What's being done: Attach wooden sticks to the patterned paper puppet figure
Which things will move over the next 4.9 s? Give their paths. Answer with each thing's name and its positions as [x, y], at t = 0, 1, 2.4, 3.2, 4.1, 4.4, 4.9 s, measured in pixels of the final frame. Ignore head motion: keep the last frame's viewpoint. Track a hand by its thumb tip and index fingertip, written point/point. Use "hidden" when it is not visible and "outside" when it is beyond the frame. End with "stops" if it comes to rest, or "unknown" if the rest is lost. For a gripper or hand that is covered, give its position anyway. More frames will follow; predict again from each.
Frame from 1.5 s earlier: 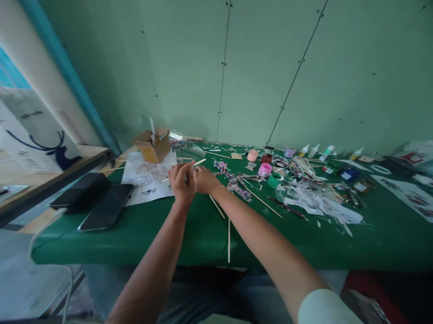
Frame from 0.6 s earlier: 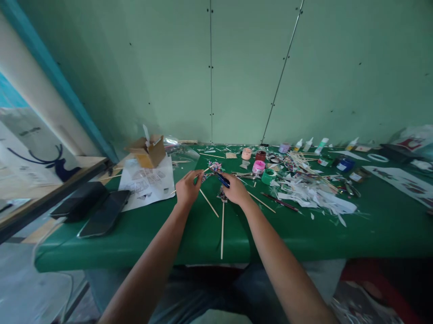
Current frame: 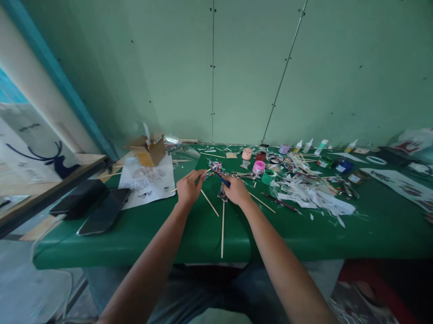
thin wooden stick: [194, 179] [194, 179] [193, 175] [195, 175] [196, 180] [196, 181] [221, 206]
blue-handled pliers: [224, 181] [225, 179] [236, 170] [281, 171] [283, 191] [284, 197] [284, 197]
red and black utility knife: [284, 203] [284, 203] [284, 203] [284, 203] [284, 203] [275, 201] [252, 208]
left hand: [205, 174]/[206, 171] [203, 173]/[206, 172] [200, 171]/[198, 173] [201, 172]/[200, 174] [206, 173]/[206, 174] [208, 176]/[208, 174] [231, 202]/[234, 207]
right hand: [223, 184]/[218, 176] [223, 182]/[217, 175] [231, 173]/[226, 168] [290, 167]/[280, 158] [277, 193]/[279, 186] [271, 199]/[272, 198] [252, 216]/[248, 208]

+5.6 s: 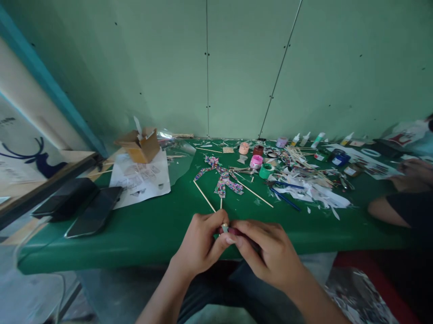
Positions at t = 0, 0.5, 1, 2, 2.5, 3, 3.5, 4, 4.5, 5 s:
thin wooden stick: [221, 229] [220, 231] [221, 227] [211, 216] [221, 223] [224, 225] [228, 235] [227, 245] stops
red and black utility knife: [238, 233] [237, 234] [238, 229] [245, 221] [256, 216] [263, 231] [249, 238] [245, 249] stops
left hand: [234, 236]/[224, 237] [233, 238]/[223, 238] [232, 228]/[222, 237] [229, 216]/[226, 219] [242, 224]/[243, 221] [229, 226]/[238, 229] [241, 249]/[235, 244] [242, 264]/[228, 253] [241, 260]/[226, 253] [240, 257]/[227, 253]
right hand: [237, 238]/[227, 232] [235, 239]/[225, 234] [237, 232]/[228, 226] [244, 221]/[234, 234] [244, 218]/[245, 229] [252, 229]/[255, 234] [246, 243]/[245, 247] [244, 252]/[244, 258] [243, 251]/[243, 258] [241, 250]/[242, 253]

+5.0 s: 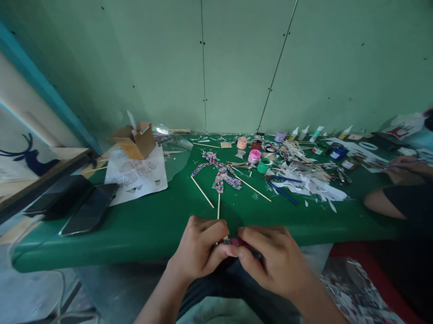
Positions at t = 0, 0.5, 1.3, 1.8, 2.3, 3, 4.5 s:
thin wooden stick: [223, 239] [224, 225] [224, 223] [204, 204] [201, 178] [212, 182] [204, 179]
red and black utility knife: [238, 242] [239, 229] [259, 215] [263, 191] [252, 188] [274, 190] [274, 190]
left hand: [236, 252]/[223, 248] [234, 231]/[224, 237] [242, 233]/[224, 232] [219, 200]/[213, 216] [222, 175]/[223, 171] [232, 191]/[233, 187] [220, 178]/[220, 181]
right hand: [238, 244]/[238, 248] [239, 231]/[241, 237] [250, 214]/[245, 216] [258, 190]/[258, 190] [247, 189]/[245, 191] [233, 186]/[236, 193] [273, 184]/[279, 174]

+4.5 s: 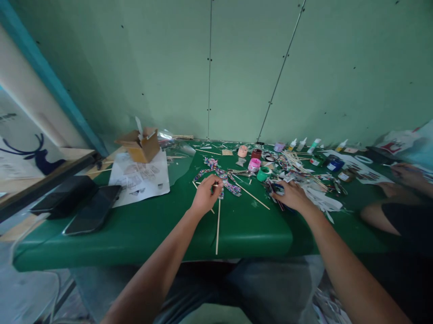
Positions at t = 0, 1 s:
blue-handled pliers: [280, 192] [282, 201]
right hand: [272, 192]/[278, 183] [229, 185]/[229, 194]

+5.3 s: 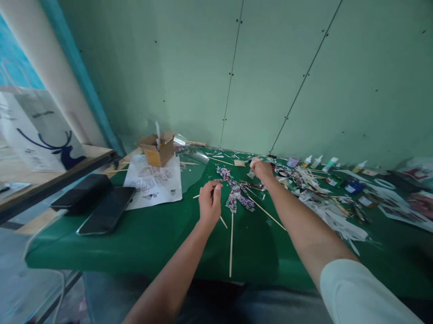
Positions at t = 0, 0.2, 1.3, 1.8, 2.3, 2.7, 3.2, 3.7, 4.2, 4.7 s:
thin wooden stick: [206, 192] [206, 190] [219, 188] [219, 187] [219, 188] [219, 187] [219, 187] [220, 187] [217, 186] [221, 187]
blue-handled pliers: hidden [305, 217] [305, 217] [305, 217] [305, 217] [305, 221] [324, 194] [283, 190] [256, 201] [260, 202]
left hand: [217, 185]/[222, 187] [218, 186]/[222, 188] [237, 188]/[236, 188] [233, 185]/[233, 186] [234, 186]/[234, 188] [234, 186]/[234, 188] [233, 185]/[234, 187] [235, 186]/[236, 186] [231, 183]/[232, 183] [234, 187]/[235, 185]
right hand: [253, 168]/[253, 168] [249, 161]/[247, 165] [251, 188]/[248, 192] [287, 215]/[292, 220] [286, 210]/[294, 207] [285, 217]/[293, 211] [305, 196]/[312, 190] [267, 188]/[263, 182] [241, 200]/[237, 193] [241, 201]/[237, 191]

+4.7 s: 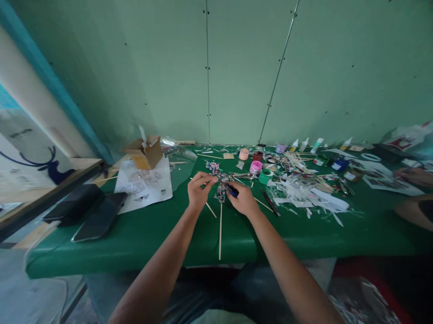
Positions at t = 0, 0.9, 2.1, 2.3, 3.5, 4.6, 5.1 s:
thin wooden stick: [204, 181] [203, 182] [207, 183] [207, 183] [202, 185] [199, 186] [197, 186]
right hand: [227, 192]/[223, 183] [232, 191]/[227, 182] [231, 193]/[226, 184] [231, 193]/[226, 184] [232, 191]/[230, 184] [232, 193]/[230, 188] [232, 193]/[229, 188]

